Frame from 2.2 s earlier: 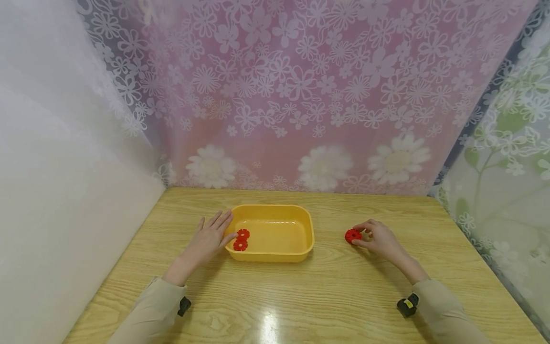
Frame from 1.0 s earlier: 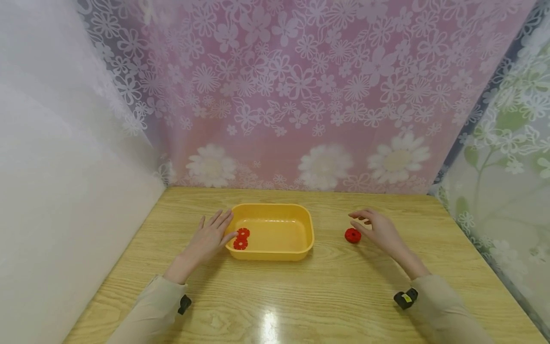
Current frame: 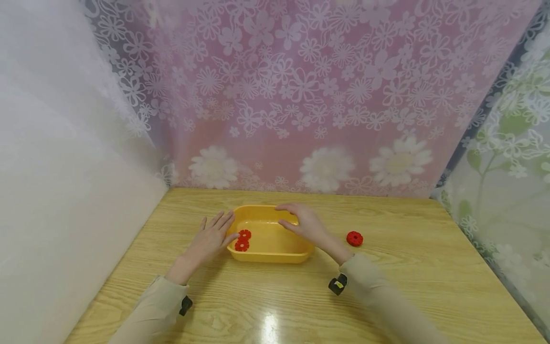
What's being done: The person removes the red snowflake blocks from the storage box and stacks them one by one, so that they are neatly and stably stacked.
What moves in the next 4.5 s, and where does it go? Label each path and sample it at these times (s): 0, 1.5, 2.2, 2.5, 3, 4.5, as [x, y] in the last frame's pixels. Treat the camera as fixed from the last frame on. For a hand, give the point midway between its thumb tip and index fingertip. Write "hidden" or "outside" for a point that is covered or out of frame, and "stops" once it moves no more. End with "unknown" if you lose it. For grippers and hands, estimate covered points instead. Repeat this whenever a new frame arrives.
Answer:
red snowflake block: [245, 235] [248, 238] [254, 242] [255, 242] [261, 233] [330, 225]
right hand: [282, 215] [253, 238] [260, 241] [260, 243] [265, 234] [334, 226]

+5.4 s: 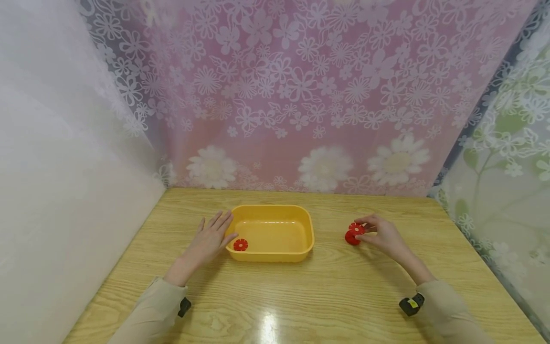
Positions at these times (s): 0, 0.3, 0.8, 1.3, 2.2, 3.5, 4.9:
right hand: [360, 229] [359, 232] [359, 234] [359, 235] [359, 235] [355, 220] [253, 234]

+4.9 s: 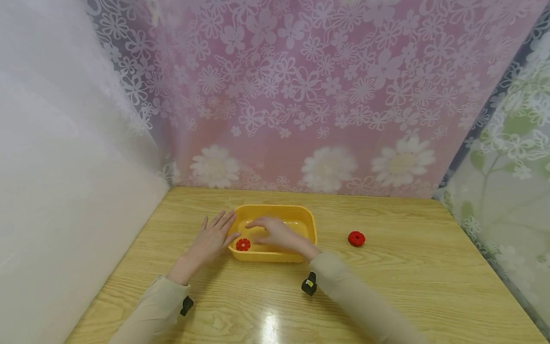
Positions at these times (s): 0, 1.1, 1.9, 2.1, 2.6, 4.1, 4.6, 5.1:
red snowflake block: [243, 245] [252, 245] [275, 228] [286, 229] [319, 226] [358, 235] [358, 236] hidden
right hand: [255, 233] [255, 246] [277, 229] [288, 229] [321, 227] [362, 236] [361, 237] unknown

